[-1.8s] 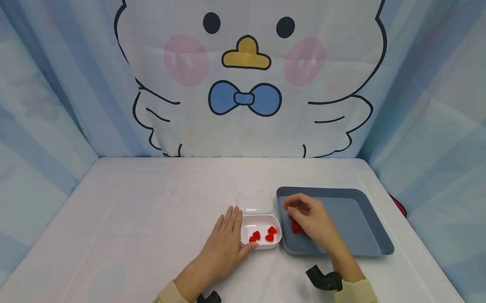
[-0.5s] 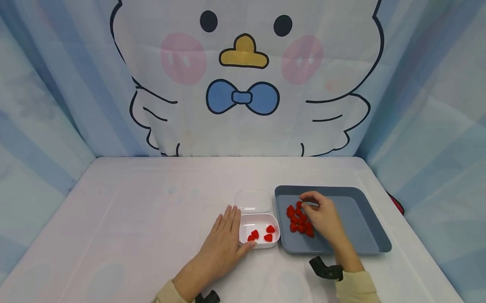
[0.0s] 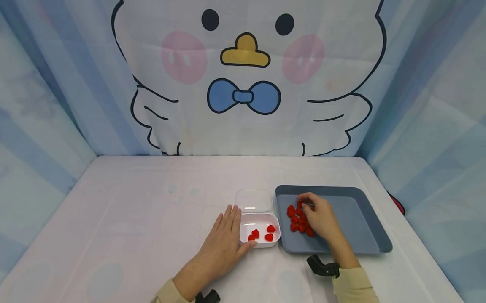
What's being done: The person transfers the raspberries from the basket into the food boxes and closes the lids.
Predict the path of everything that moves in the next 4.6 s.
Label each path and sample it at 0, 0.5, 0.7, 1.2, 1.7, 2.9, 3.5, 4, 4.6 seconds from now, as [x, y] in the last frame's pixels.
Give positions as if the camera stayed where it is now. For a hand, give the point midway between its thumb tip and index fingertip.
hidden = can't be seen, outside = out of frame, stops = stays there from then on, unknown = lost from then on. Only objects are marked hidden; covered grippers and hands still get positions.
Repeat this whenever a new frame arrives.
red raspberry: [300, 204] [300, 204] [300, 204] [302, 205] [304, 204] [286, 204] [271, 213] [265, 220] [257, 225]
right hand: [301, 200] [302, 201] [302, 202] [301, 202] [303, 200] [286, 201] [271, 212] [264, 218] [267, 217]

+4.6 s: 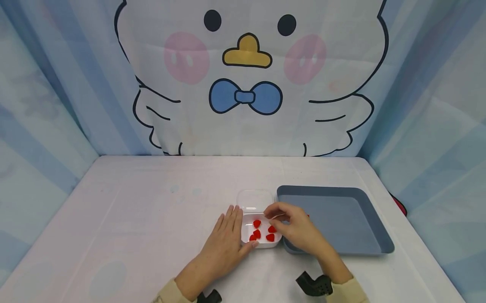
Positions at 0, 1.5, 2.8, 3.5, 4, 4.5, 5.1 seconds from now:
red raspberry: [300, 212] [300, 212] [300, 211] [300, 210] [301, 205] [296, 203] [280, 208]
right hand: [268, 217] [301, 199] [300, 208] [299, 207] [301, 203] [295, 201] [280, 207]

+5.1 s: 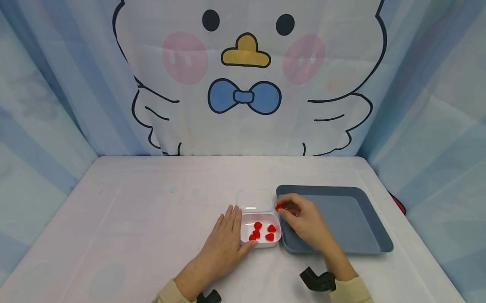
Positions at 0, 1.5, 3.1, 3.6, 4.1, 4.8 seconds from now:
red raspberry: [279, 208] [263, 228] stops
right hand: [279, 207] [273, 211] [305, 210] [305, 213] [304, 211] [303, 206]

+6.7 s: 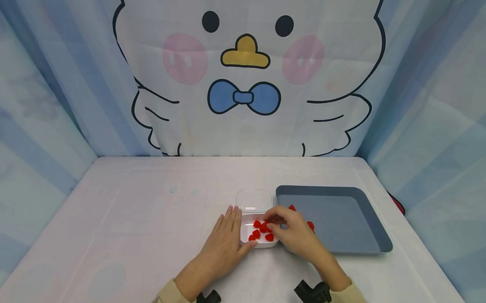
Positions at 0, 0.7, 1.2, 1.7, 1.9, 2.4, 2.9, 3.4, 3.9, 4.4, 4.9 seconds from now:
red raspberry: [265, 225] [264, 240] stops
right hand: [266, 221] [264, 224] [272, 216] [286, 208] [292, 205] [296, 204] [292, 203] stops

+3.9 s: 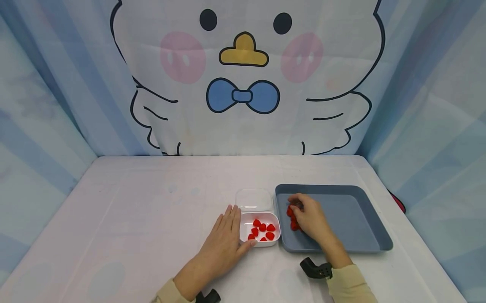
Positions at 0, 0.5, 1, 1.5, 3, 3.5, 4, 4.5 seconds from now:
red raspberry: [290, 208] [291, 207] [291, 204] [285, 204] [260, 221] [261, 234] stops
right hand: [290, 202] [292, 201] [292, 199] [286, 202] [259, 218] [260, 218] [273, 209] [288, 202]

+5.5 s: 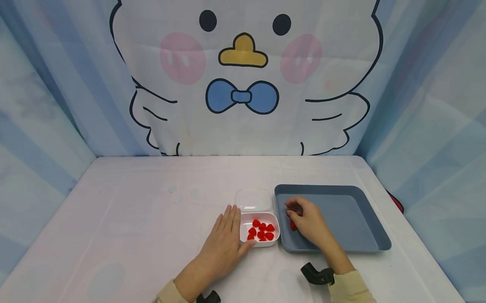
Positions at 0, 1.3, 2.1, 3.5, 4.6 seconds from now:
red raspberry: [289, 212] [289, 210] [284, 206] [262, 218] [258, 230]
right hand: [287, 208] [289, 206] [285, 203] [263, 216] [281, 206]

